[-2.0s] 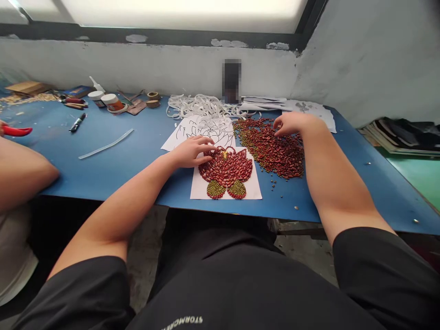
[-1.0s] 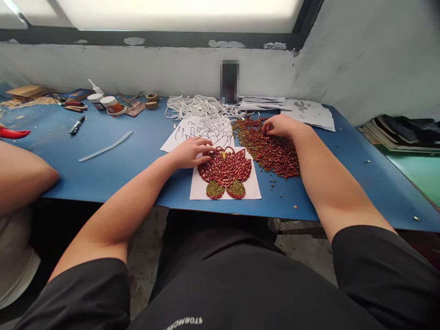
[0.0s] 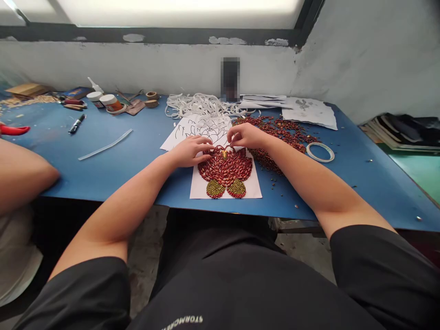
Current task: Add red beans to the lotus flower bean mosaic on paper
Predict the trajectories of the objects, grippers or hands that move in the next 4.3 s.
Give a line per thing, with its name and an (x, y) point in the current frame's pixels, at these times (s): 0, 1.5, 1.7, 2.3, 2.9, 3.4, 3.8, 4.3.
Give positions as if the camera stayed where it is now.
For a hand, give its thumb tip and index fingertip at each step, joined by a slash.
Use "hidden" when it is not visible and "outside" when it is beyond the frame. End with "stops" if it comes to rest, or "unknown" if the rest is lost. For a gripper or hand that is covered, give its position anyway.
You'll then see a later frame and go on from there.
red bean: (229, 141) (229, 149) (229, 152) (228, 142) (229, 145) stops
right hand: (231, 146)/(230, 143) (230, 151)/(230, 151) (230, 156)/(229, 155) (230, 144)/(229, 144) (231, 147)/(229, 148) (229, 148)/(227, 149) stops

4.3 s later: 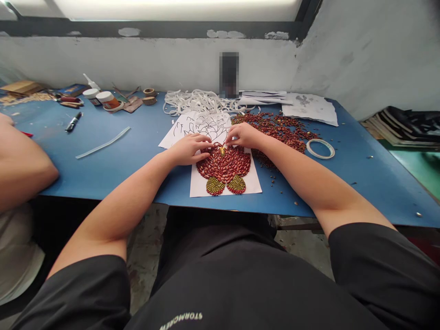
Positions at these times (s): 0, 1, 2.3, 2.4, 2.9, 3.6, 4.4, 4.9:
right hand: (226, 146)/(225, 146) (263, 137)/(256, 132) (234, 141)/(231, 143) (230, 142)/(228, 143) (229, 146)/(228, 144) (231, 144)/(227, 146) (247, 130)/(243, 131) (256, 136)/(254, 135)

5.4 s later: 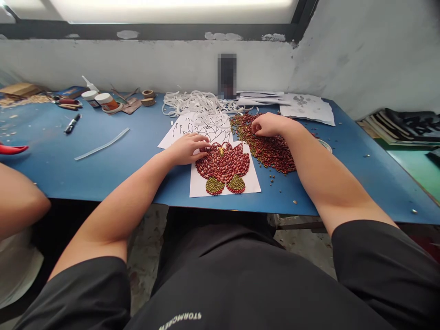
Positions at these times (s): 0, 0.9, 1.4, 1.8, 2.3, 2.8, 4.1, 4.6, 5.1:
red bean: hidden hidden hidden hidden hidden hidden hidden (238, 128) (202, 126)
left hand: (207, 154)/(211, 149) (207, 154)/(212, 149) (207, 154)/(212, 149) (207, 154)/(212, 149) (207, 154)/(212, 150) (208, 154)/(211, 149) (220, 140)/(225, 144) (231, 130)/(236, 134) (199, 127)/(203, 129)

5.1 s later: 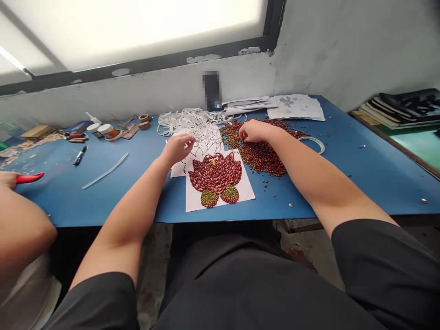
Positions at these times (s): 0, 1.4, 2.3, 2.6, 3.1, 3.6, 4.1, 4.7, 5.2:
red bean: (194, 141) (187, 146) stops
red bean: (243, 140) (216, 152) (219, 152) (217, 151) (213, 150) (209, 151) (208, 150) (208, 155) (210, 154)
left hand: (191, 143)/(195, 144) (183, 150)/(188, 150) stops
right hand: (247, 141)/(242, 143) (218, 153)/(214, 155) (224, 151)/(218, 158) (218, 152)/(218, 151) (214, 151)/(212, 154) (209, 154)/(209, 154) (209, 153)/(208, 154) (208, 156)/(208, 159) (211, 154)/(210, 157)

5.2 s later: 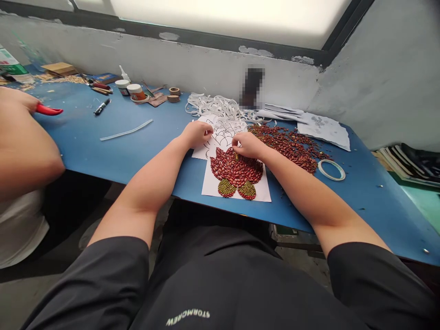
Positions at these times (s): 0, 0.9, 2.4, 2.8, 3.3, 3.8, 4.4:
red bean: (212, 133) (228, 145) (229, 148) hidden hidden hidden hidden
red bean: hidden hidden hidden hidden hidden (261, 140) (250, 140)
left hand: (208, 135)/(211, 137) (225, 146)/(228, 147) (226, 149)/(228, 152) (226, 149)/(232, 152) (228, 149)/(231, 153) (226, 147)/(229, 150) (226, 146)/(228, 149)
right hand: (234, 147)/(232, 150) (236, 146)/(233, 148) (238, 148)/(230, 151) (252, 139)/(244, 141) (278, 143)/(272, 143) (263, 142)/(259, 142) (253, 141)/(250, 141)

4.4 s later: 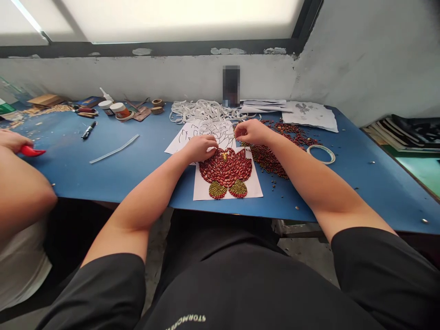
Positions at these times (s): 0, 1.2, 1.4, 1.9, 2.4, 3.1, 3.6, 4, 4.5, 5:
red bean: (236, 138) (228, 149) (227, 151) (227, 149) (227, 152) (226, 152) (227, 148) (227, 151) hidden hidden
right hand: (238, 139)/(236, 139) (230, 149)/(227, 152) (228, 153)/(228, 154) (230, 149)/(227, 152) (230, 151)/(227, 153) (229, 152)/(227, 153) (231, 149)/(228, 150) (230, 152)/(228, 153) (251, 132)/(249, 132) (272, 135)/(268, 133)

